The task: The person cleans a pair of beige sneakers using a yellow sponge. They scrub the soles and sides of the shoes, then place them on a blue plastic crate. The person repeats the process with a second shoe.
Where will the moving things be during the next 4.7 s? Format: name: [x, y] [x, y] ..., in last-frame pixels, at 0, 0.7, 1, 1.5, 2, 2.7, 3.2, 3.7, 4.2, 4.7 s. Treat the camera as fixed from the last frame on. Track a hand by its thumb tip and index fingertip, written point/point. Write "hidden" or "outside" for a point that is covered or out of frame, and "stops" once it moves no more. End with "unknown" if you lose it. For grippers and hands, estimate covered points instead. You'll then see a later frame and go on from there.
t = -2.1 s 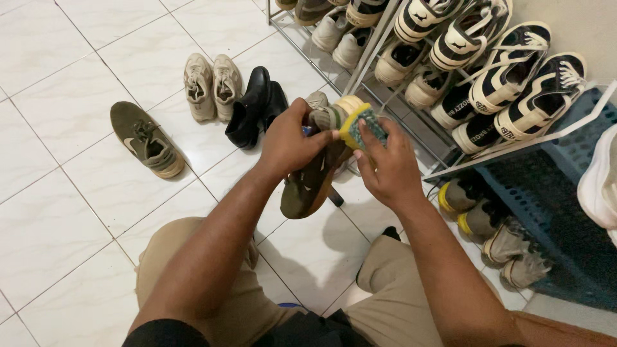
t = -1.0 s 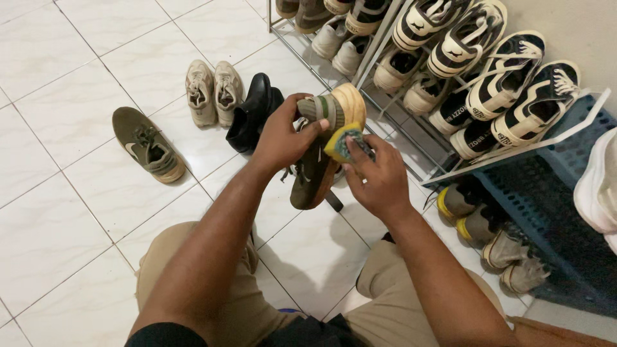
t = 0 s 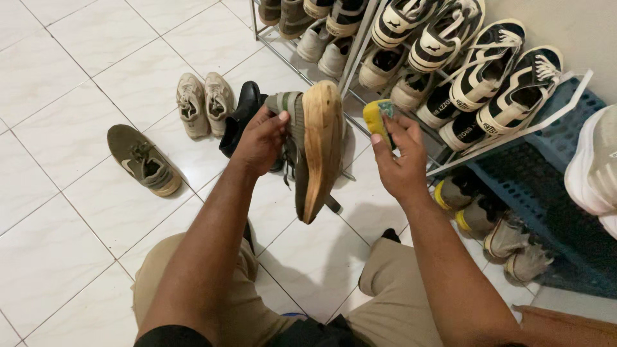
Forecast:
olive green sneaker with tan sole: [313, 145] [325, 165] [325, 170] [309, 155] [305, 152] [317, 165] [303, 150] [313, 145] [321, 137] [325, 142]
yellow sponge with green scouring side: [380, 120] [382, 120] [365, 136] [329, 157] [327, 158] [335, 149] [322, 174] [331, 154] [351, 136] [368, 134]
left hand: [284, 114]/[292, 102] [326, 148]/[328, 121] [335, 154]/[329, 126] [302, 122]/[290, 111] [296, 115]/[278, 114] [315, 126]/[295, 124] [297, 115]/[275, 114] [311, 114]/[284, 117] [317, 114]/[285, 108] [320, 131]/[304, 153]
right hand: [376, 138]/[382, 119] [382, 141]/[383, 120] [366, 152]/[367, 133] [331, 180]/[327, 158] [334, 178]/[330, 158] [335, 171]/[332, 140] [335, 192]/[320, 171] [321, 172]/[337, 132] [343, 152]/[351, 118] [352, 144]/[351, 121]

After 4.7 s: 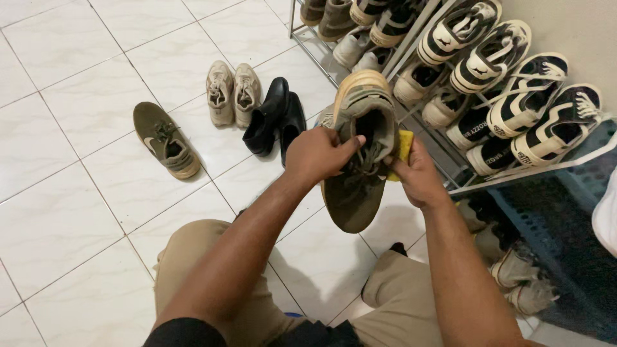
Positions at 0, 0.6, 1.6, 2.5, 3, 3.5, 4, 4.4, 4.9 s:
olive green sneaker with tan sole: [359, 152] [351, 177] [373, 193] [384, 219] [366, 172] [354, 134] [356, 131] [358, 129] [362, 127]
yellow sponge with green scouring side: [402, 150] [386, 162] [399, 167] [401, 183] [420, 140] [368, 154] [374, 151] [375, 147] [379, 143]
left hand: [358, 141]/[337, 161] [338, 146]/[336, 160] [331, 169]/[346, 110] [332, 208]/[360, 158] [332, 179]/[335, 135] [339, 147]/[311, 121] [340, 149]/[312, 117] [340, 148]/[313, 116] [343, 145]/[320, 116]
right hand: [384, 158]/[387, 136] [377, 165]/[369, 149] [392, 174]/[381, 160] [396, 193]/[381, 179] [414, 149]/[412, 134] [366, 173]/[366, 145] [377, 172]/[375, 146] [380, 170]/[379, 145] [380, 169]/[382, 141]

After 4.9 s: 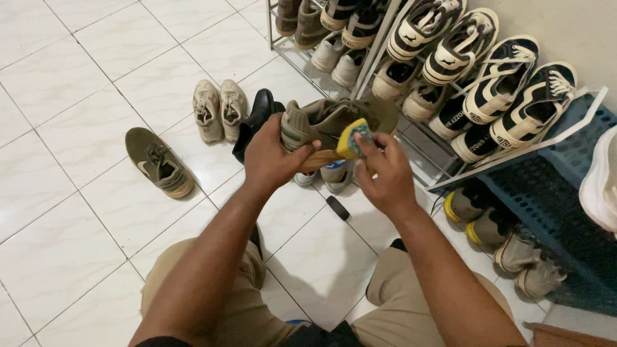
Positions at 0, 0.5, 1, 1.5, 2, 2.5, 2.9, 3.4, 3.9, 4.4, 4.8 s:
olive green sneaker with tan sole: [335, 125] [336, 142] [338, 146] [329, 189] [351, 169] [338, 164] [335, 163] [334, 164] [335, 163] [326, 157] [324, 151]
yellow sponge with green scouring side: [354, 139] [357, 144] [362, 144] [337, 164] [379, 150] [376, 146] [349, 150] [344, 149] [351, 142] [350, 144] [346, 146]
left hand: [318, 145]/[293, 120] [321, 155]/[296, 138] [325, 157]/[298, 141] [331, 184]/[320, 154] [343, 193]/[322, 136] [338, 186]/[323, 136] [332, 184]/[320, 136] [333, 185]/[325, 136] [333, 186]/[324, 136] [332, 172]/[305, 124] [327, 156]/[299, 123]
right hand: [359, 164]/[356, 137] [365, 164]/[360, 141] [368, 162]/[364, 142] [337, 183]/[336, 147] [367, 158]/[370, 133] [366, 156]/[374, 130] [347, 168]/[349, 142] [343, 171]/[348, 143] [350, 164]/[354, 140] [346, 169]/[347, 140] [344, 171]/[347, 142]

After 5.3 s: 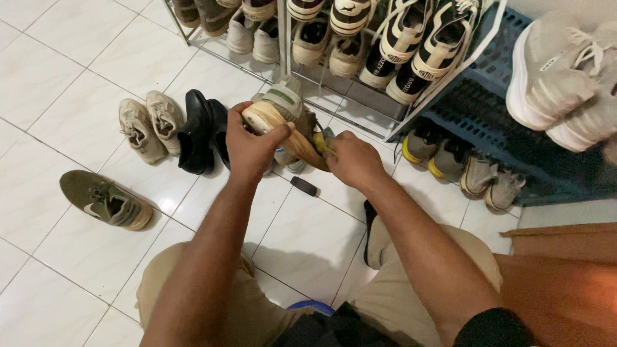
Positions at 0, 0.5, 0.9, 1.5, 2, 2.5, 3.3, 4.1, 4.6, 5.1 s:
olive green sneaker with tan sole: [287, 127] [309, 124] [327, 126] [347, 136] [347, 127] [333, 129] [319, 131] [315, 130] [305, 127] [301, 130]
yellow sponge with green scouring side: [323, 142] [347, 149] [357, 128] [378, 140] [369, 149] [329, 162] [343, 134] [330, 135] [322, 123] [329, 123]
left hand: [287, 125]/[253, 104] [308, 126]/[274, 105] [327, 132]/[299, 108] [351, 164]/[322, 125] [337, 155]/[307, 114] [306, 128]/[317, 147] [300, 130]/[296, 128] [302, 130]/[291, 124] [292, 129]/[282, 128] [294, 131]/[279, 124]
right hand: [328, 155]/[326, 142] [354, 161]/[347, 140] [362, 147]/[359, 117] [372, 139]/[371, 119] [361, 135]/[364, 130] [321, 164]/[327, 148] [345, 149]/[339, 122] [335, 159]/[324, 126] [333, 143]/[316, 115] [338, 141]/[323, 113]

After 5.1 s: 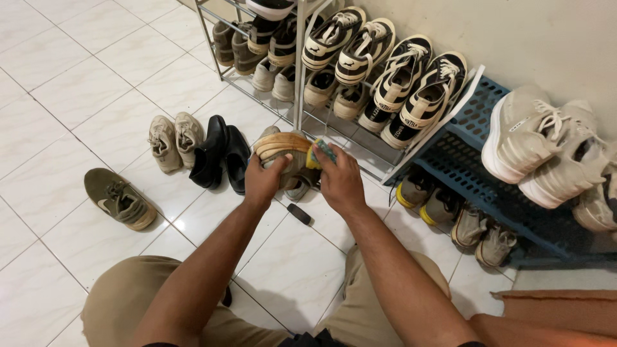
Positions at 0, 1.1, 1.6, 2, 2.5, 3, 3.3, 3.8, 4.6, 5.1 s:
olive green sneaker with tan sole: [294, 157] [290, 159] [275, 153] [267, 159] [258, 161] [254, 160] [253, 157] [252, 151] [257, 149] [263, 145]
yellow sponge with green scouring side: [319, 154] [302, 156] [289, 150] [297, 147] [284, 144] [276, 143] [288, 145] [299, 138] [302, 136] [332, 132]
left hand: [287, 156]/[276, 149] [283, 156]/[270, 156] [263, 156]/[259, 153] [260, 159]/[255, 157] [252, 165]/[244, 161] [252, 165]/[243, 160] [247, 162]/[239, 156] [237, 156]/[234, 151] [232, 153]/[234, 147] [229, 152]/[245, 151]
right hand: [326, 171]/[314, 145] [303, 175]/[301, 152] [295, 168]/[290, 146] [301, 163]/[297, 142] [290, 160]/[286, 140] [284, 159]/[276, 139] [296, 159]/[286, 140] [308, 155]/[295, 134] [313, 154]/[301, 130] [337, 146]/[335, 126]

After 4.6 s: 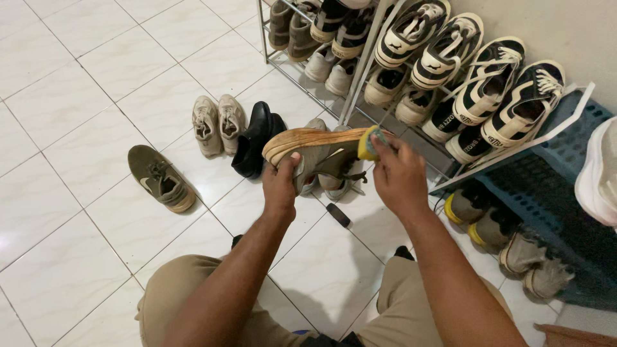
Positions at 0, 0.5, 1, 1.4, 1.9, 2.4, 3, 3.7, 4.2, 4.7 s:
olive green sneaker with tan sole: [323, 154] [328, 148] [375, 153] [459, 174] [516, 215] [539, 236] [537, 224] [544, 228] stops
yellow sponge with green scouring side: [371, 143] [400, 141] [384, 195] [442, 206] [499, 235] [504, 237] [508, 239] [528, 244] [526, 237] [427, 181]
left hand: [293, 154]/[293, 145] [289, 151]/[302, 150] [337, 162]/[352, 158] [416, 172]/[426, 184] [491, 208]/[483, 230] [500, 246]/[487, 233] [504, 254]/[504, 228] [521, 247]/[525, 220] [503, 230]/[505, 211] [421, 176]/[415, 162]
right hand: [380, 164]/[372, 137] [405, 156]/[405, 134] [387, 169]/[374, 184] [444, 183]/[436, 195] [505, 220]/[501, 219] [532, 246]/[537, 245] [539, 226]/[540, 224] [526, 256]/[538, 248] [520, 237]/[532, 231] [427, 175]/[428, 169]

